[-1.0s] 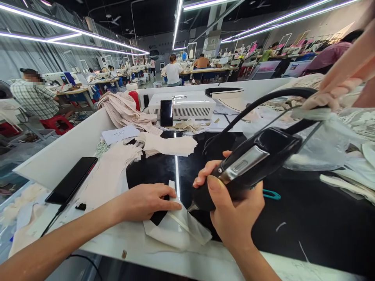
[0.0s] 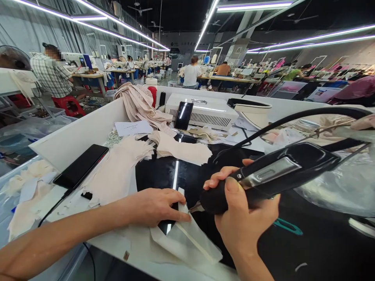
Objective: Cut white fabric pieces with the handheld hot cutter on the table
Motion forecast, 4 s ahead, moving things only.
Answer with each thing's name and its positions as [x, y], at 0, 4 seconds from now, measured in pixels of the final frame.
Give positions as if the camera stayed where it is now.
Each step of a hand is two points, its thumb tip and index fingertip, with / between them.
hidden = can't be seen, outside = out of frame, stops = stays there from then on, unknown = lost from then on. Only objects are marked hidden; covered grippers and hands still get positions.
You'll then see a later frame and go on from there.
white fabric piece: [187, 238] [180, 263]
teal thread snips: [285, 226] outside
left hand: [169, 211]/[188, 220] [213, 269]/[211, 262]
right hand: [224, 172]/[243, 162] [225, 267]/[202, 243]

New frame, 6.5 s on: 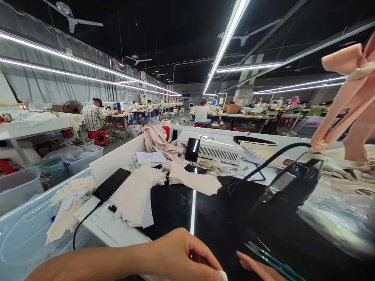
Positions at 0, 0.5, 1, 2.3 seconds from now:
white fabric piece: [222, 276] [183, 262] [175, 219] [191, 181]
left hand: outside/[224, 277] [199, 247]/[196, 248] [170, 197]/[167, 201] [177, 167]/[184, 167]

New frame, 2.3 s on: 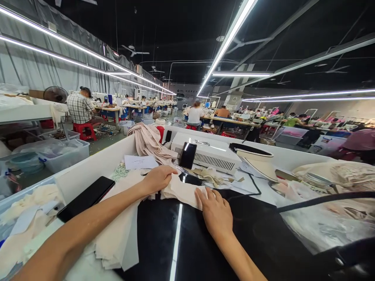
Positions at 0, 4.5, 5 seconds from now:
white fabric piece: hidden [169, 270] outside
left hand: [170, 175]/[178, 175] [186, 246]/[185, 250] outside

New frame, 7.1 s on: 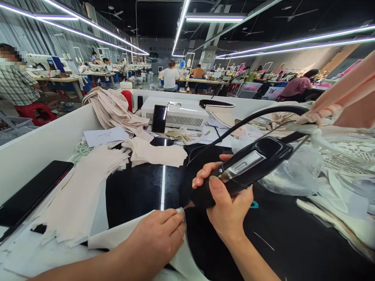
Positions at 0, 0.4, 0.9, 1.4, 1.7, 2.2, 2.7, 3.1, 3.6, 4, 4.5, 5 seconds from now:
black handheld hot cutter: [243, 167] [244, 167] [243, 167] [243, 166] [251, 166] [245, 169] [246, 169] [242, 168] [246, 164] [300, 190] [287, 196] [276, 196]
white fabric piece: [149, 232] [148, 231] [147, 232] [147, 232] [147, 232] [147, 232] [147, 232] [147, 232] [141, 229] [135, 211] [138, 207] [139, 207]
left hand: [182, 231]/[186, 223] [181, 232]/[187, 223] [180, 233]/[185, 223] [180, 231]/[184, 222] [180, 233]/[183, 222] [180, 234]/[184, 223] [179, 233]/[184, 222] [180, 230]/[183, 222] [175, 226]/[180, 218] [169, 212]/[174, 206] [174, 232]/[176, 223] [177, 228]/[174, 229]
right hand: [207, 172]/[221, 159] [208, 173]/[220, 159] [207, 173]/[220, 160] [206, 171]/[220, 159] [211, 170]/[225, 158] [207, 173]/[221, 160] [206, 173]/[219, 160] [203, 173]/[215, 161] [207, 171]/[221, 159] [245, 194]/[263, 174] [237, 203]/[253, 183] [237, 204]/[250, 186]

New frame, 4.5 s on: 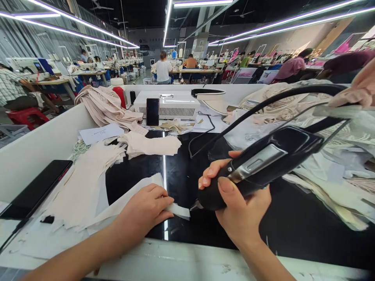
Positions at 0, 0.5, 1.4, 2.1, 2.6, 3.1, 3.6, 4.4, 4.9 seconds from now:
black handheld hot cutter: [261, 165] [256, 167] [251, 161] [254, 159] [253, 161] [256, 167] [258, 167] [257, 164] [260, 164]
left hand: [172, 212]/[173, 205] [173, 207]/[172, 209] [183, 217]/[183, 209] [183, 219]/[183, 208] [183, 220]/[185, 208] [178, 214]/[182, 207] [163, 223]/[167, 214] [174, 218]/[183, 216] [175, 213]/[180, 209]

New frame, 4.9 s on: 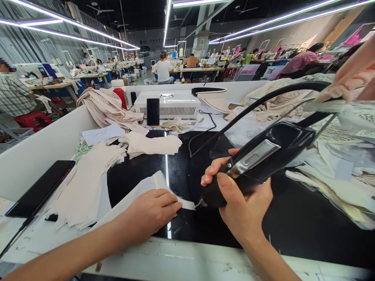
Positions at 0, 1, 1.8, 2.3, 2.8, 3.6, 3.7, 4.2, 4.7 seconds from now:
black handheld hot cutter: [258, 160] [235, 150] [248, 152] [241, 159] [255, 162] [248, 160] [243, 161] stops
white fabric piece: [141, 191] [141, 193] [141, 193] [141, 192] [140, 192] [156, 219] [155, 221] [159, 229] [159, 226]
left hand: [176, 211]/[181, 208] [179, 211]/[183, 209] [179, 211]/[183, 209] [177, 210]/[181, 210] [178, 211]/[181, 210] [159, 203]/[166, 207] [160, 205]/[166, 210] [162, 204]/[167, 211] [176, 217]/[189, 197]
right hand: [216, 169]/[231, 154] [198, 159]/[213, 146] [207, 159]/[223, 148] [202, 168]/[214, 152] [213, 167]/[229, 153] [211, 165]/[227, 152] [208, 167]/[225, 154] [209, 163]/[225, 151] [207, 164]/[225, 151]

